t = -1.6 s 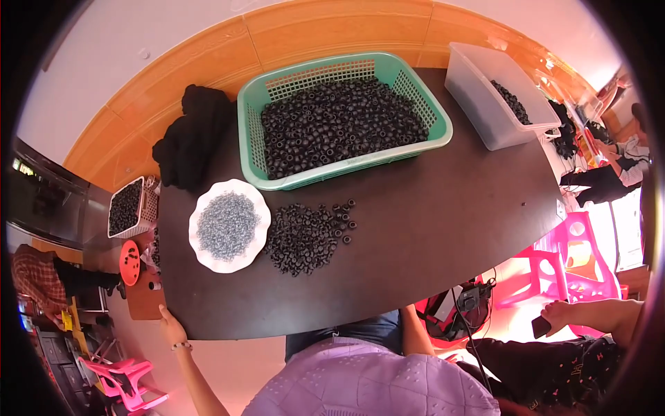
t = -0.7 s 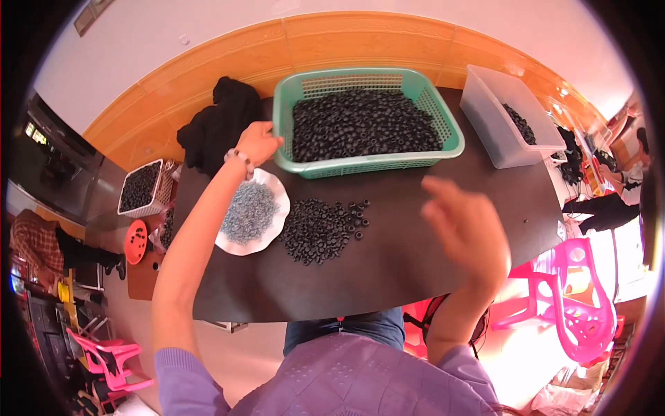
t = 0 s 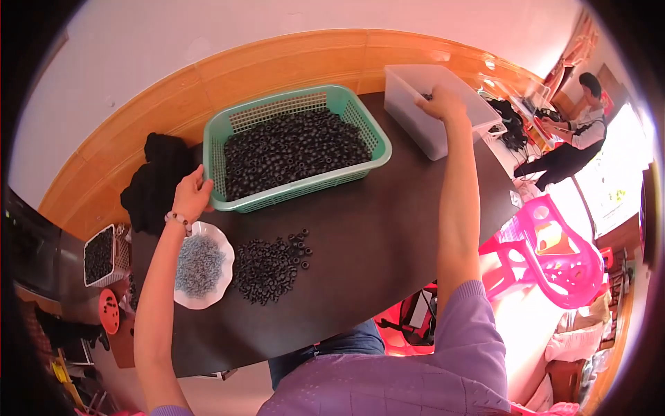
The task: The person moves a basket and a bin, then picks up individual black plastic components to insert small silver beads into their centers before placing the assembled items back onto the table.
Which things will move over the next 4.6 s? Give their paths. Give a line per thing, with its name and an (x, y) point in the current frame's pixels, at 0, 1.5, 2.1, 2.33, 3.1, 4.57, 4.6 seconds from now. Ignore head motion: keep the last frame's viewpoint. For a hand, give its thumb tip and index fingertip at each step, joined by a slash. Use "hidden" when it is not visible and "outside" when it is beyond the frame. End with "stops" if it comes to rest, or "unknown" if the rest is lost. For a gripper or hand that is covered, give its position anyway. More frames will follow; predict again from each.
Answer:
small silver spring: hidden hidden hidden (185, 271) (209, 271) hidden hidden
left hand: (212, 179)/(207, 164) (192, 276)/(187, 271) (186, 275)/(186, 274) (178, 273)/(181, 270) (198, 277)/(211, 271) (244, 312)/(243, 309) (246, 310)/(245, 307)
right hand: (421, 100)/(433, 98) (275, 253)/(277, 244) (242, 245)/(243, 237) (210, 255)/(203, 247) (217, 269)/(213, 267) (299, 238)/(295, 231) (302, 244)/(298, 237)

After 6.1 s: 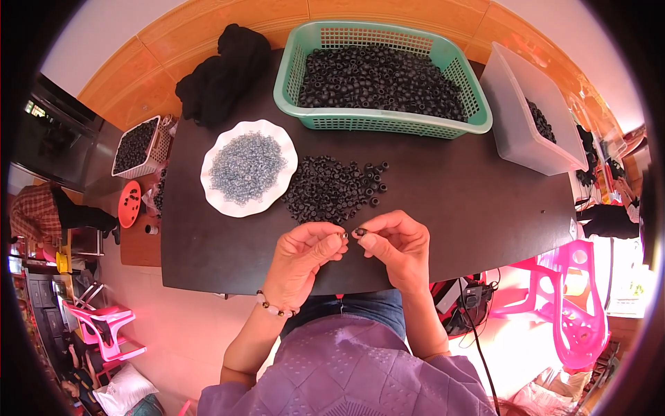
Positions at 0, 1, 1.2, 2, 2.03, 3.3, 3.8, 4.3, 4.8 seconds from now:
black plastic ring: hidden hidden hidden hidden hidden hidden (359, 225) (358, 250) (355, 270)
small black plastic plug: (359, 233) hidden hidden (377, 222) stops
small black plastic insert: (344, 236) (363, 234) (366, 233) hidden hidden hidden (380, 223) hidden hidden
small silver spring: (341, 236) hidden hidden (426, 204) (426, 202) hidden hidden hidden hidden
left hand: (330, 239)/(337, 232) (359, 240)/(360, 238) (360, 227)/(366, 235) (191, 194)/(188, 197) (192, 194)/(189, 197) (366, 200)/(372, 195) (357, 237)/(360, 215) (351, 256)/(359, 240) (353, 282)/(356, 264)
right hand: (364, 238)/(367, 227) (378, 230)/(380, 217) (378, 238)/(381, 218) (423, 207)/(422, 203) (424, 205)/(422, 201) (425, 208)/(421, 199) (393, 227)/(398, 216) (368, 253)/(369, 245) (361, 279)/(363, 263)

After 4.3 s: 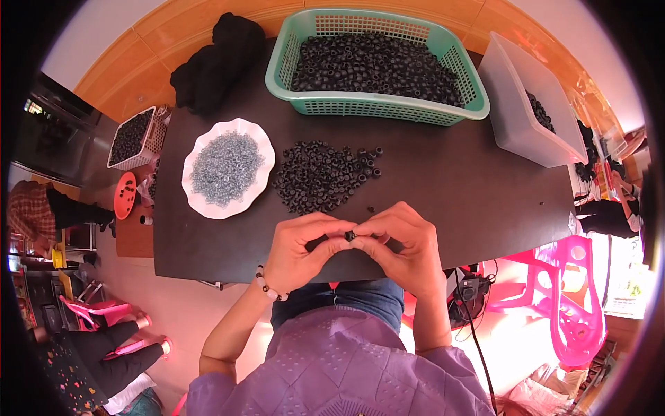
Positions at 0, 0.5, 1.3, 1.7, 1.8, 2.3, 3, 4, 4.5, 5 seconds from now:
black plastic ring: (350, 236) (347, 257) (337, 281) (331, 253) (331, 253) (340, 250) (338, 249) (338, 276) stops
small black plastic plug: (371, 209) (371, 209) (371, 209) (368, 218) (367, 220) (363, 233) (347, 245) hidden hidden hidden
left hand: (343, 243)/(352, 226) (345, 270)/(348, 251) (327, 278)/(345, 277) (318, 256)/(335, 253) (318, 255)/(335, 252) (327, 255)/(341, 245) (327, 257)/(338, 243) (331, 275)/(339, 269) (330, 280)/(343, 275) (325, 278)/(344, 274)
right hand: (361, 240)/(362, 231) (353, 266)/(355, 250) (344, 285)/(341, 266) (371, 209)/(382, 199) (372, 207)/(382, 198) (374, 227)/(364, 227) (359, 240)/(347, 238) (352, 273)/(329, 247) (350, 289)/(327, 268) (350, 290)/(352, 267)

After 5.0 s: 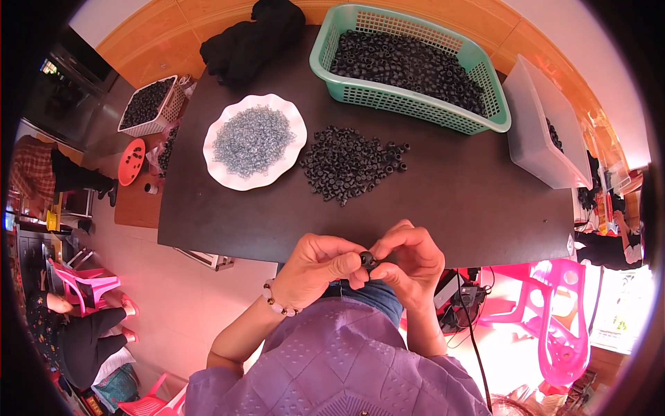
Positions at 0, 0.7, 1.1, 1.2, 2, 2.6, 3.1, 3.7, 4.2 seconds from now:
black plastic ring: (367, 259) (366, 258) (370, 277) (369, 275) (365, 268) (371, 266) (375, 285) hidden hidden
left hand: (352, 259)/(368, 258) (352, 255)/(364, 252) (362, 271)/(369, 266) (359, 270)/(369, 266) (355, 261)/(362, 262) (360, 264)/(368, 262) (365, 283)/(372, 278) (329, 222)/(349, 233) (318, 225)/(335, 236)
right hand: (380, 271)/(380, 250) (378, 266)/(386, 258) (377, 293)/(368, 248) (372, 293)/(361, 255) (359, 279)/(361, 255) (376, 277)/(360, 254) (371, 296)/(364, 272) (571, 112)/(574, 118) (507, 96)/(505, 96)

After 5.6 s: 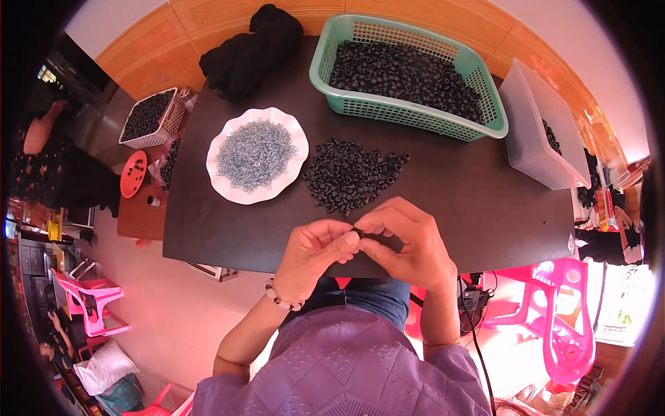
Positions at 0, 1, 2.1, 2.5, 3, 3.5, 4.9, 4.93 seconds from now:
black plastic ring: (356, 232) (328, 237) (258, 220) (258, 216) (267, 215) (256, 213) (294, 223) (294, 223)
left hand: (347, 232)/(358, 232) (309, 235)/(333, 235) (242, 223)/(266, 215) (246, 222)/(264, 208) (253, 221)/(270, 208) (243, 218)/(264, 205) (301, 236)/(292, 214) (300, 236)/(291, 215)
right hand: (365, 242)/(366, 226) (335, 246)/(333, 229) (272, 208)/(259, 191) (276, 151)/(274, 139) (278, 150)/(277, 143) (276, 143)/(276, 138) (290, 144)/(287, 137) (291, 143)/(288, 135)

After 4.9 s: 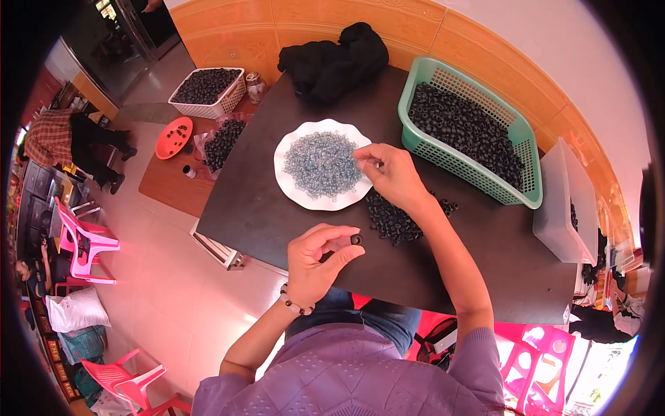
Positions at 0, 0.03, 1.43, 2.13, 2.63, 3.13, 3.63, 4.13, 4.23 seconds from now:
black plastic ring: (355, 239) (355, 239) (354, 264) (339, 244) (329, 224) (329, 219) (333, 206) (362, 231) (365, 232)
left hand: (358, 253)/(356, 230) (357, 252)/(355, 231) (343, 263)/(351, 245) (330, 245)/(340, 237) (319, 225)/(330, 219) (319, 219)/(331, 216) (322, 208)/(335, 204) (351, 230)/(365, 224) (354, 232)/(368, 226)
right hand: (362, 164)/(360, 157) (363, 164)/(361, 156) (366, 269)/(361, 257) (360, 188)/(364, 184) (363, 181)/(368, 182) (362, 186)/(363, 185) (363, 193)/(365, 192) (378, 230)/(381, 230) (381, 234)/(384, 233)

